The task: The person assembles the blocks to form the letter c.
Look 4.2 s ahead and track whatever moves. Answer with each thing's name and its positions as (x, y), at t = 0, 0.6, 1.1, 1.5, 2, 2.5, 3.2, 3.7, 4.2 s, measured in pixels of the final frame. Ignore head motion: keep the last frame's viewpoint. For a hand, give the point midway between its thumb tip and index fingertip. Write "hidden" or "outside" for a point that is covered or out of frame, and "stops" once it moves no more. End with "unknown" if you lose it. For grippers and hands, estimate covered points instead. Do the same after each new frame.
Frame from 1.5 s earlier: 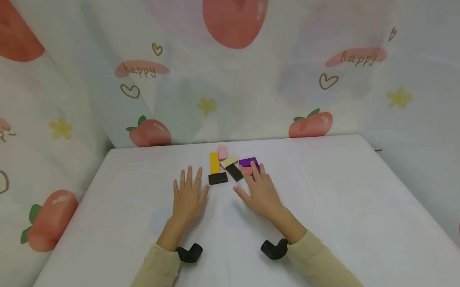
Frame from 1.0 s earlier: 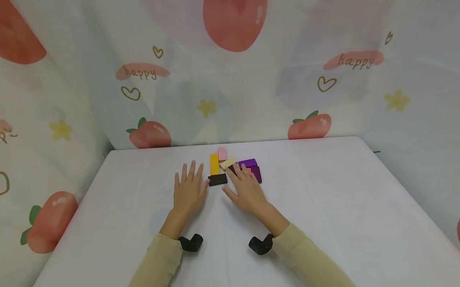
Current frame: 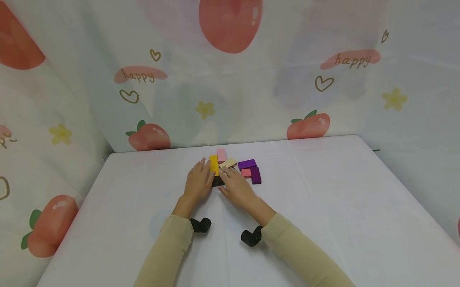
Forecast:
yellow long block: (214, 164) (214, 162) (214, 163) (214, 165) (213, 171) (213, 180) (214, 189) (215, 195) (217, 199)
black block: (218, 181) (217, 181) (215, 182) (217, 185) (220, 193) (222, 200) (227, 210) (231, 217) (234, 221)
left hand: (221, 166) (225, 167) (225, 168) (224, 171) (223, 176) (224, 185) (226, 195) (228, 201) (229, 205)
right hand: (227, 179) (226, 182) (227, 184) (229, 187) (232, 194) (235, 201) (241, 212) (246, 219) (249, 223)

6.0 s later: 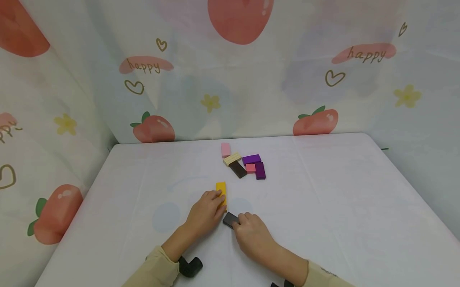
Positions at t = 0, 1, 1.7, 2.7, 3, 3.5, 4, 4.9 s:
dark brown block: (237, 169) (237, 169) (237, 169) (237, 169) (237, 169) (233, 167) (232, 167) (229, 174)
right hand: (244, 226) (242, 224) (240, 224) (243, 186) (244, 175) (242, 171) (242, 168) (239, 175)

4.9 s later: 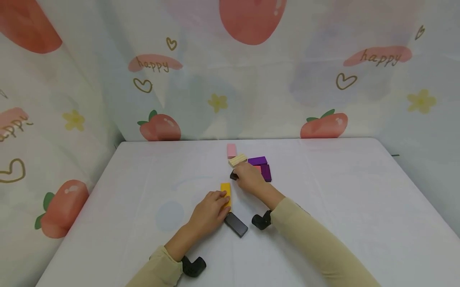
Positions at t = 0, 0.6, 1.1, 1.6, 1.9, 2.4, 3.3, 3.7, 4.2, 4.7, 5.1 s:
right hand: (244, 177) (244, 177) (243, 178) (242, 178) (242, 178) (242, 178) (242, 178) (242, 178) (245, 170) (255, 162) (262, 164)

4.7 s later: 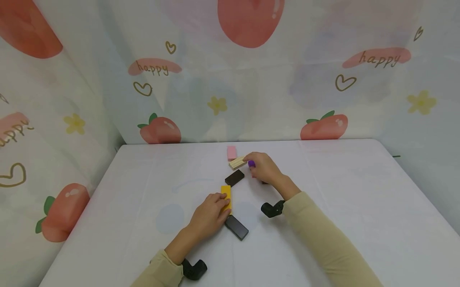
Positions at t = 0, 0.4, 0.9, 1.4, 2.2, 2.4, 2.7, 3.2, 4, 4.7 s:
dark plum purple block: (265, 175) (265, 175) (266, 174) (270, 178) (272, 190) (271, 193) (269, 200) (265, 209) (261, 222) (260, 231)
left hand: (238, 206) (238, 206) (238, 205) (238, 205) (241, 212) (246, 223) (248, 233) stops
right hand: (255, 164) (262, 166) (270, 175) (274, 181) (277, 193) (276, 196) (275, 204) (272, 214) (270, 227) (270, 238)

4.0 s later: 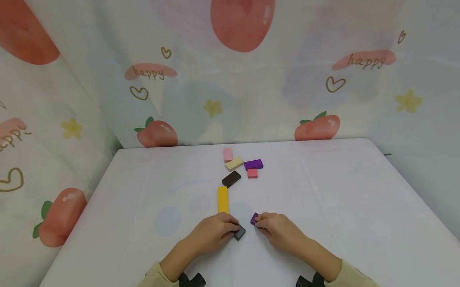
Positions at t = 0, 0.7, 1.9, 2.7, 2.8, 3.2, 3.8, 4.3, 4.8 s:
dark plum purple block: (256, 219) (255, 229) (251, 236) (249, 237) (249, 236) (250, 236) (250, 237) (257, 237) (257, 237)
left hand: (245, 232) (245, 232) (245, 232) (244, 232) (244, 231) (244, 232) (245, 232) (244, 217) (239, 194)
right hand: (266, 226) (266, 236) (262, 243) (260, 243) (260, 243) (260, 242) (259, 242) (256, 220) (260, 185)

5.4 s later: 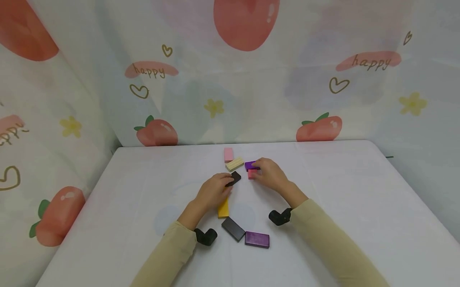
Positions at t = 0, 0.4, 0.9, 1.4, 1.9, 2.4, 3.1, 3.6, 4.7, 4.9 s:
coral pink square block: (252, 174) (249, 174) (264, 171) (272, 167) hidden hidden (275, 168) stops
right hand: (260, 170) (256, 168) (270, 167) (276, 163) (261, 167) (261, 170) (258, 173) stops

